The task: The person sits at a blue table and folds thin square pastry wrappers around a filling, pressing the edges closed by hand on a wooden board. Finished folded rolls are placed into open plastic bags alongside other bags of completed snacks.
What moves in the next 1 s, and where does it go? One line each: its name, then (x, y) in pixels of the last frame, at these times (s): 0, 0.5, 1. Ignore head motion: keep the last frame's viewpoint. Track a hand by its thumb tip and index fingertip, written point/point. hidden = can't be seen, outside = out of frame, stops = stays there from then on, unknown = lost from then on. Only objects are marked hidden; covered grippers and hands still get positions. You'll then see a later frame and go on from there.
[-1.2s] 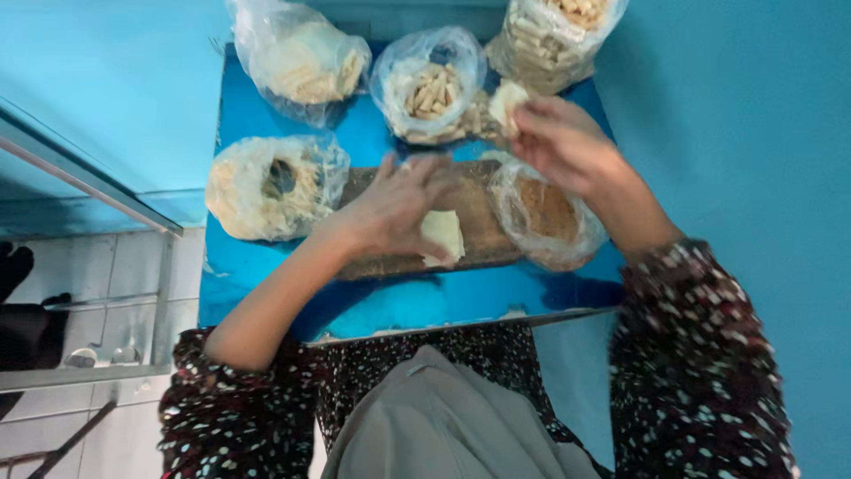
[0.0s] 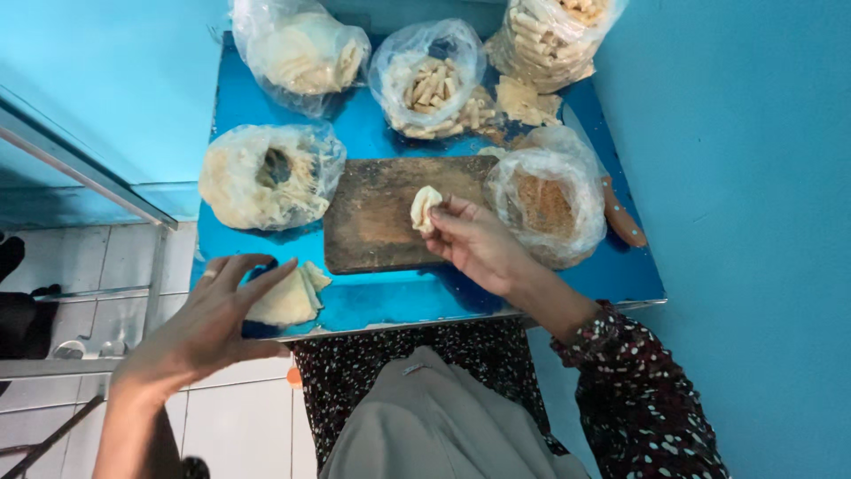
small crumpled pastry wrapper: (425, 209) (413, 195) (402, 227)
left hand: (287, 340)/(295, 254) (398, 207)/(397, 189) (384, 223)/(386, 208)
right hand: (435, 212)/(425, 210) (416, 207)/(411, 189) (446, 232)/(433, 198)

